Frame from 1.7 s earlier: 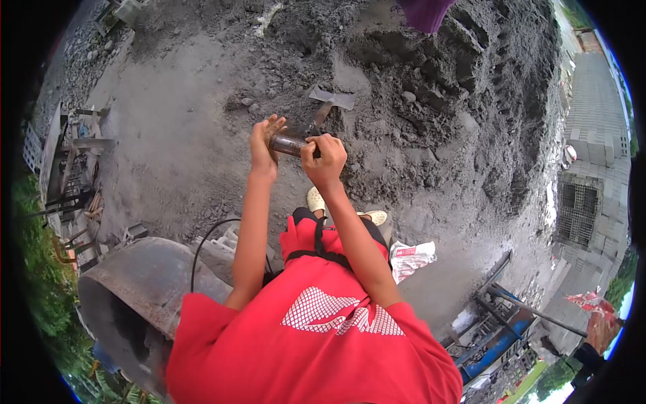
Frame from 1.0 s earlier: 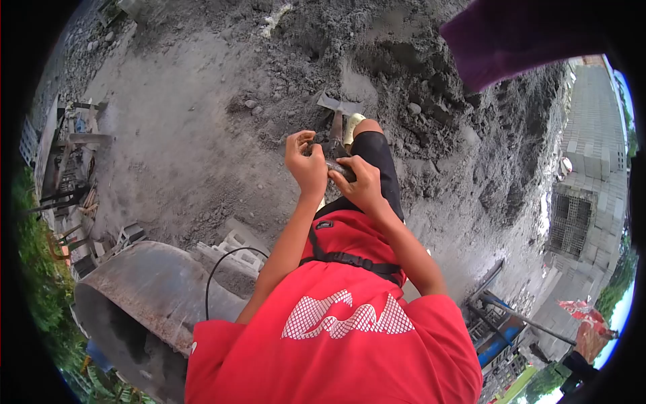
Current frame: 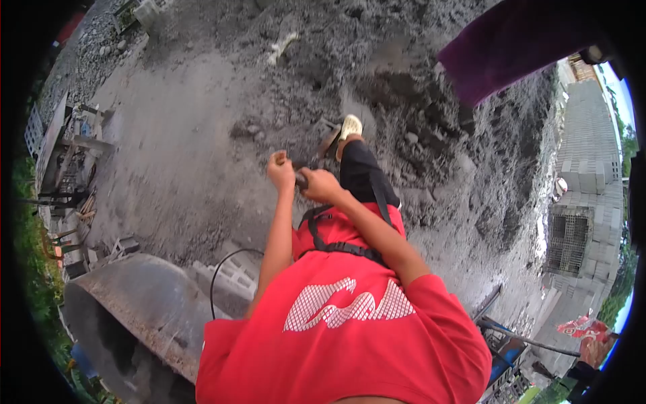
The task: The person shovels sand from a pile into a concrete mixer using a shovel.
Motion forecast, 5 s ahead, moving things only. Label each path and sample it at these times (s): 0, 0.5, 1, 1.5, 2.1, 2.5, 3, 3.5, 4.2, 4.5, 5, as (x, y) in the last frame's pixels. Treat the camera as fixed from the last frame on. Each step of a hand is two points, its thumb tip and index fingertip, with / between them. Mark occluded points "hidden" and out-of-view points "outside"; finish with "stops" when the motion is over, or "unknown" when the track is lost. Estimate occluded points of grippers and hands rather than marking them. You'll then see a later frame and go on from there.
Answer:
metal shovel with D-handle: (323, 151) (313, 163) (326, 176) (363, 197) (386, 254) (397, 260) (370, 260) (294, 214) (257, 370) (285, 282) (413, 265)
left hand: (286, 160)/(284, 154) (279, 179)/(280, 177) (297, 218)/(296, 216) (333, 246)/(332, 244) (381, 241)/(382, 247) (388, 250)/(387, 254) (374, 261)/(374, 264) (310, 210)/(311, 216) (224, 374)/(224, 373) (249, 262)/(250, 267) (396, 233)/(393, 237)
right hand: (304, 189)/(305, 177) (292, 209)/(293, 194) (303, 241)/(311, 233) (359, 258)/(359, 255) (410, 329)/(410, 327) (431, 317)/(442, 317) (411, 328)/(411, 331) (404, 252)/(404, 253) (393, 284)/(402, 280) (417, 260)/(417, 243) (468, 342)/(470, 335)

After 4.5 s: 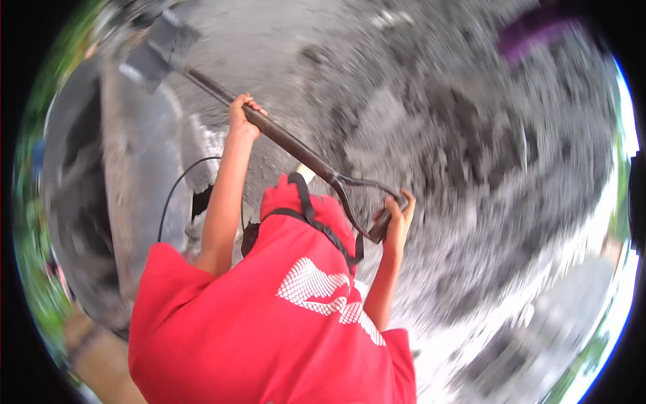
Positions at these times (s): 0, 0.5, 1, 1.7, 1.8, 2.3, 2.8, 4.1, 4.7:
metal shovel with D-handle: (264, 124) (382, 209) (362, 142) (276, 87) (304, 93) (272, 36) (241, 71) (226, 75) (209, 39)
left hand: (250, 97)/(247, 101) (380, 194)/(375, 195) (372, 147)/(368, 149) (277, 99)/(274, 106) (277, 99)/(273, 106) (289, 68)/(287, 72) (250, 87)/(249, 87) (239, 88)/(240, 93) (222, 58)/(221, 60)
right hand: (389, 202)/(399, 191) (401, 299)/(406, 294) (407, 239)/(405, 240) (337, 57)/(335, 60) (346, 53)/(342, 46) outside (233, 18)/(238, 24) (219, 25)/(215, 26) outside

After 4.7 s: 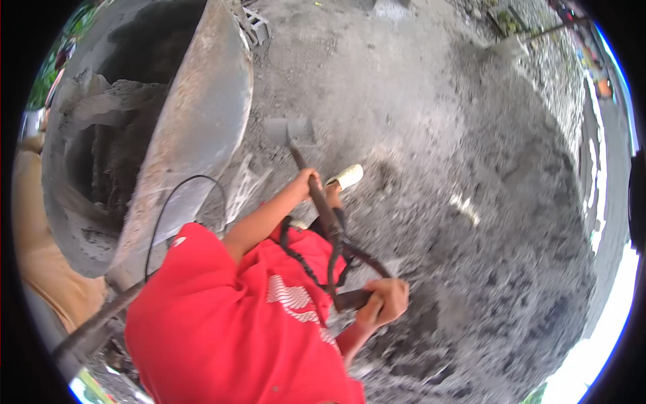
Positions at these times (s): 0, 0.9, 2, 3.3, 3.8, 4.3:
metal shovel with D-handle: (319, 198) (360, 99) (345, 59) (322, 17) outside outside
left hand: (316, 172)/(313, 176) (362, 108)/(361, 108) (347, 61)/(347, 62) (336, 15)/(336, 16) outside outside
right hand: (376, 290)/(372, 285) (417, 143)/(420, 147) (389, 87)/(388, 89) (394, 54)/(394, 57) outside outside

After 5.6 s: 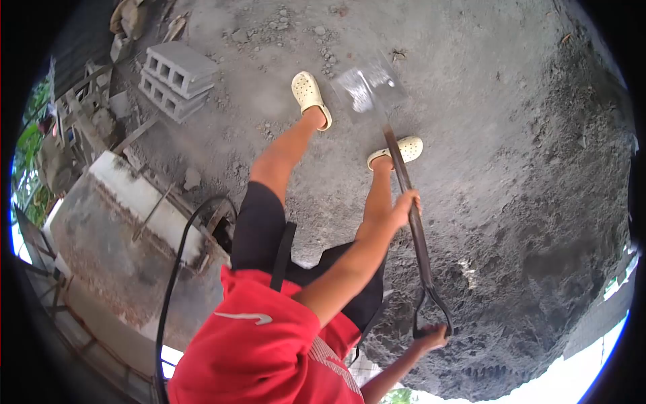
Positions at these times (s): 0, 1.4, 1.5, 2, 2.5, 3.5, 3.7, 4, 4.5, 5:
metal shovel with D-handle: (406, 187) (380, 154) (394, 170) (394, 117) (373, 114) (332, 141) (332, 138) (347, 134) (351, 144) (353, 149)
left hand: (417, 193)/(417, 197) (387, 142)/(383, 149) (404, 169)/(401, 174) (395, 99)/(393, 104) (328, 48)/(320, 52) (329, 111)/(325, 116) (329, 109)/(326, 114) (334, 88)/(328, 91) (356, 124)/(349, 130) (352, 118)/(346, 125)
right hand: (442, 324)/(438, 327) (429, 260)/(427, 263) (433, 283)/(431, 286) (446, 234)/(442, 238) (419, 198)/(420, 195) (376, 257)/(377, 257) (374, 261)/(375, 261) (366, 289)/(375, 283) (387, 307)/(390, 300) (392, 288)/(399, 283)

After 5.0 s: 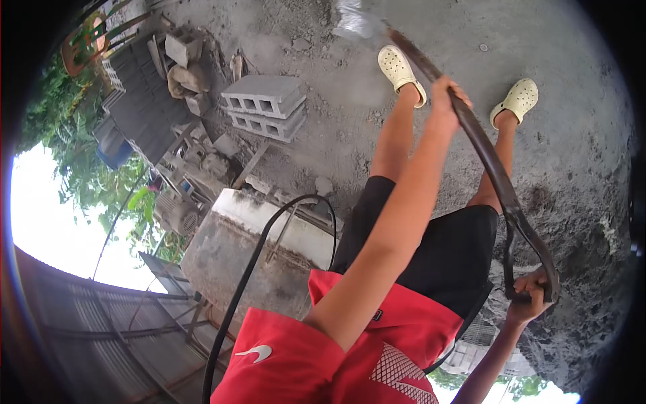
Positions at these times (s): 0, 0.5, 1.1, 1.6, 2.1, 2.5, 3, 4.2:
metal shovel with D-handle: (464, 115) (444, 107) (461, 112) (502, 121) (472, 89) (525, 120) (539, 92) (546, 152)
left hand: (449, 78)/(447, 89) (452, 92)/(453, 100) (441, 72)/(435, 81) (505, 106)/(505, 114) (443, 40)/(441, 53) (489, 68)/(489, 77) (513, 81)/(512, 88) (530, 129)/(527, 137)
right hand: (535, 283)/(542, 276) (528, 247)/(526, 246) (532, 276)/(537, 269) (555, 302)/(555, 296) (532, 260)/(538, 258) (576, 250)/(578, 247) (573, 259)/(572, 260) (565, 276)/(565, 274)

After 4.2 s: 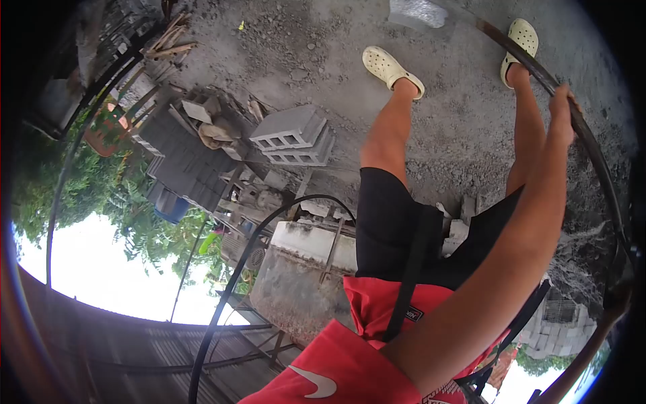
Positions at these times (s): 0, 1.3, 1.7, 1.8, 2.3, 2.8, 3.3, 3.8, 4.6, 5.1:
metal shovel with D-handle: (560, 96) (547, 84) (545, 98) (447, 80) (276, 145) (452, 93) (418, 53) (408, 75) (595, 268) (554, 384)
left hand: (533, 76)/(534, 87) (513, 40)/(513, 48) (537, 72)/(535, 79) (429, 52)/(427, 58) (254, 108)/(255, 115) (428, 57)/(425, 66) (400, 31)/(408, 40) (368, 38)/(365, 47) (594, 154)/(589, 165) (475, 105)/(469, 142)
right hand: (618, 244)/(618, 241) (623, 236)/(626, 228) unknown

